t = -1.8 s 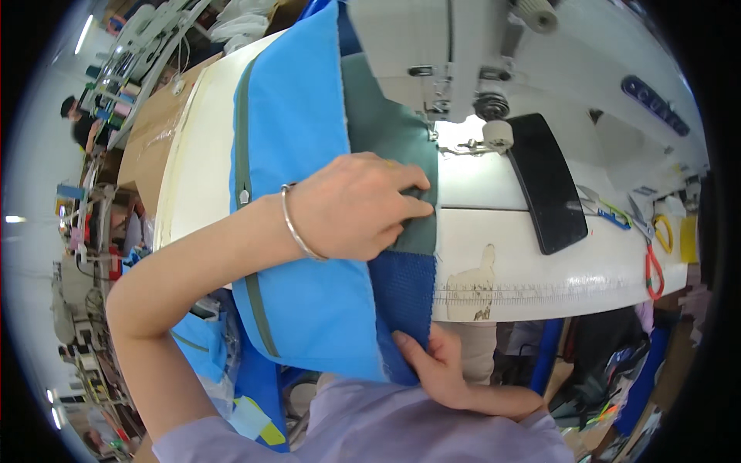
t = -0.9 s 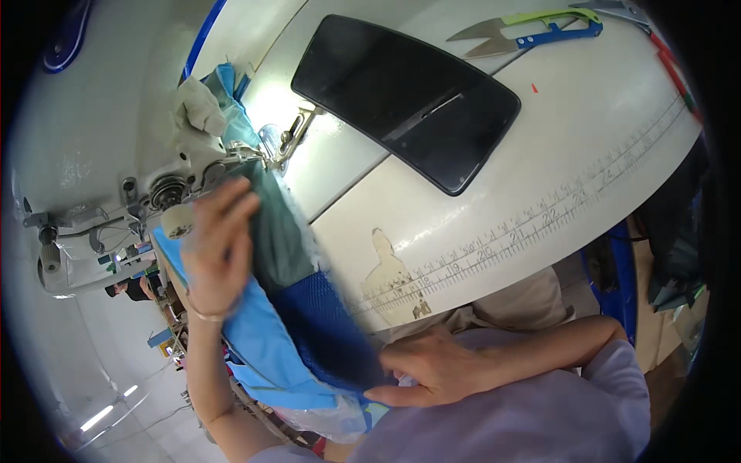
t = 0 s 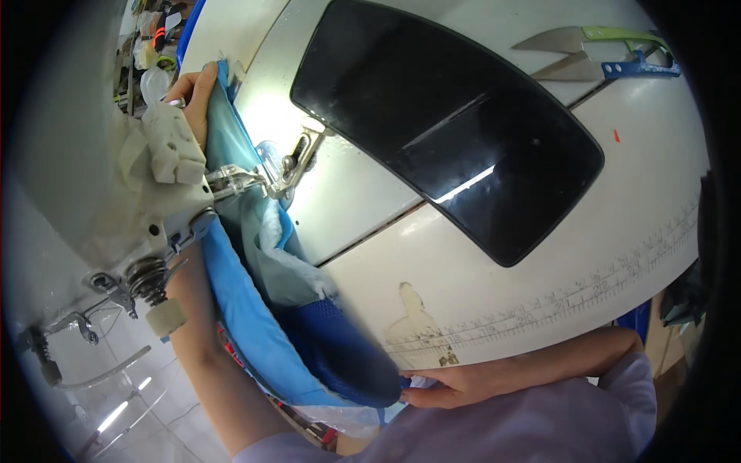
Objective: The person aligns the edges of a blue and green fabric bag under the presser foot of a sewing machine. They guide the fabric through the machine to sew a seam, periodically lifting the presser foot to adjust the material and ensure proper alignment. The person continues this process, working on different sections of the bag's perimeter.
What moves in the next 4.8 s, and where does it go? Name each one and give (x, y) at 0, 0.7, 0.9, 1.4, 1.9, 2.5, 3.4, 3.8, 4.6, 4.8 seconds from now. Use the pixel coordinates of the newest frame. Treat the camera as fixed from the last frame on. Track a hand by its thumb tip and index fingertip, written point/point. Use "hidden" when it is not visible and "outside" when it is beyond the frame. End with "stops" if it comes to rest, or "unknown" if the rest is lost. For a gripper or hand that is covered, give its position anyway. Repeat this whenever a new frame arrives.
blue and green fabric bag: (266, 278) (280, 317) (271, 335) (280, 291) (278, 278) (301, 314) (304, 304) (299, 300) (283, 290) (277, 292)
left hand: (211, 70)/(212, 85) (167, 248)/(164, 234) (194, 250)/(185, 228) (259, 199)/(254, 169) (256, 155)/(255, 148) (320, 189)/(279, 145) (324, 165)/(279, 130) (343, 268)/(341, 242) (346, 285)/(349, 263) (340, 281)/(344, 260)
right hand: (397, 403)/(385, 372) (409, 423)/(414, 421) (399, 412)/(381, 404) (428, 359)/(405, 350) (420, 375)/(413, 376) (439, 425)/(446, 426) (441, 412)/(440, 414) (452, 406)/(454, 407) (450, 393)/(449, 387) (441, 392)/(441, 390)

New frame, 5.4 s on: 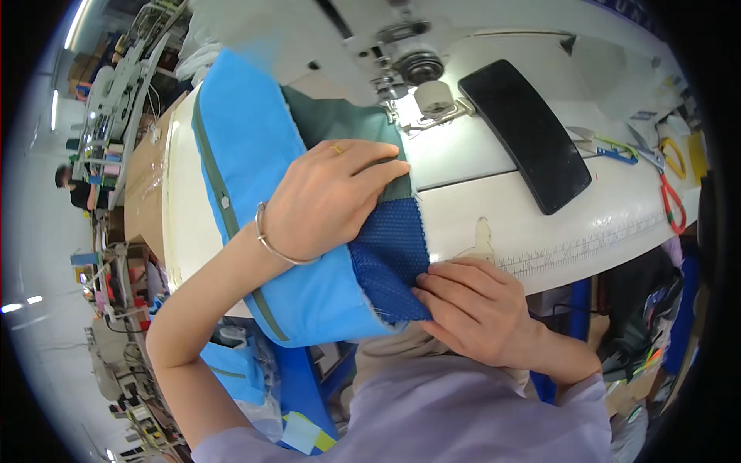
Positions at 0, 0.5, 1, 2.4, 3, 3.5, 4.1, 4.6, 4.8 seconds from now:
blue and green fabric bag: (307, 197) (312, 222) (321, 211) (236, 321) (277, 262) (293, 266) (302, 267) (279, 264) (275, 253)
left hand: (372, 182)/(401, 166) (370, 169)/(379, 174) (340, 177)/(367, 184) (309, 434)/(329, 454) (129, 262)/(123, 243) (316, 298)/(319, 267) (353, 356)/(362, 332) (353, 223)/(353, 199) (349, 224)/(354, 203)
right hand: (429, 316)/(423, 293) (407, 348)/(415, 316) (426, 296)/(425, 265) (340, 386)/(300, 389) (385, 380)/(380, 371) (389, 384)/(381, 376) (389, 433)/(383, 417) (359, 442)/(362, 421) (380, 379)/(372, 356)

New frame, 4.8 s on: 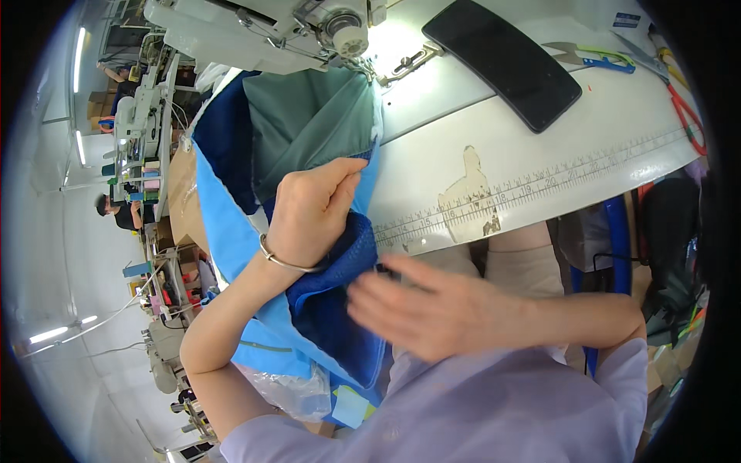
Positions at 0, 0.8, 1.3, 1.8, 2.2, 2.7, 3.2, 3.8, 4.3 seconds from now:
blue and green fabric bag: (289, 214) (308, 205) (311, 206) (311, 203) (312, 194) (310, 175) (308, 169) (298, 179) (307, 184)
left hand: (353, 179)/(356, 160) (369, 163)/(385, 139) (396, 107)/(401, 109) (376, 195)/(396, 156) (382, 186)/(402, 152) (366, 134)/(387, 111) (356, 118)/(379, 95) (355, 202)/(371, 162) (385, 258)/(396, 217)
right hand: (396, 329)/(386, 305) (423, 322)/(410, 304) (423, 324)/(411, 305) (433, 318)/(421, 300) (446, 315)/(429, 300) (440, 274)/(426, 262) (420, 269)/(417, 241) (428, 269)/(406, 248) (438, 298)/(427, 278)

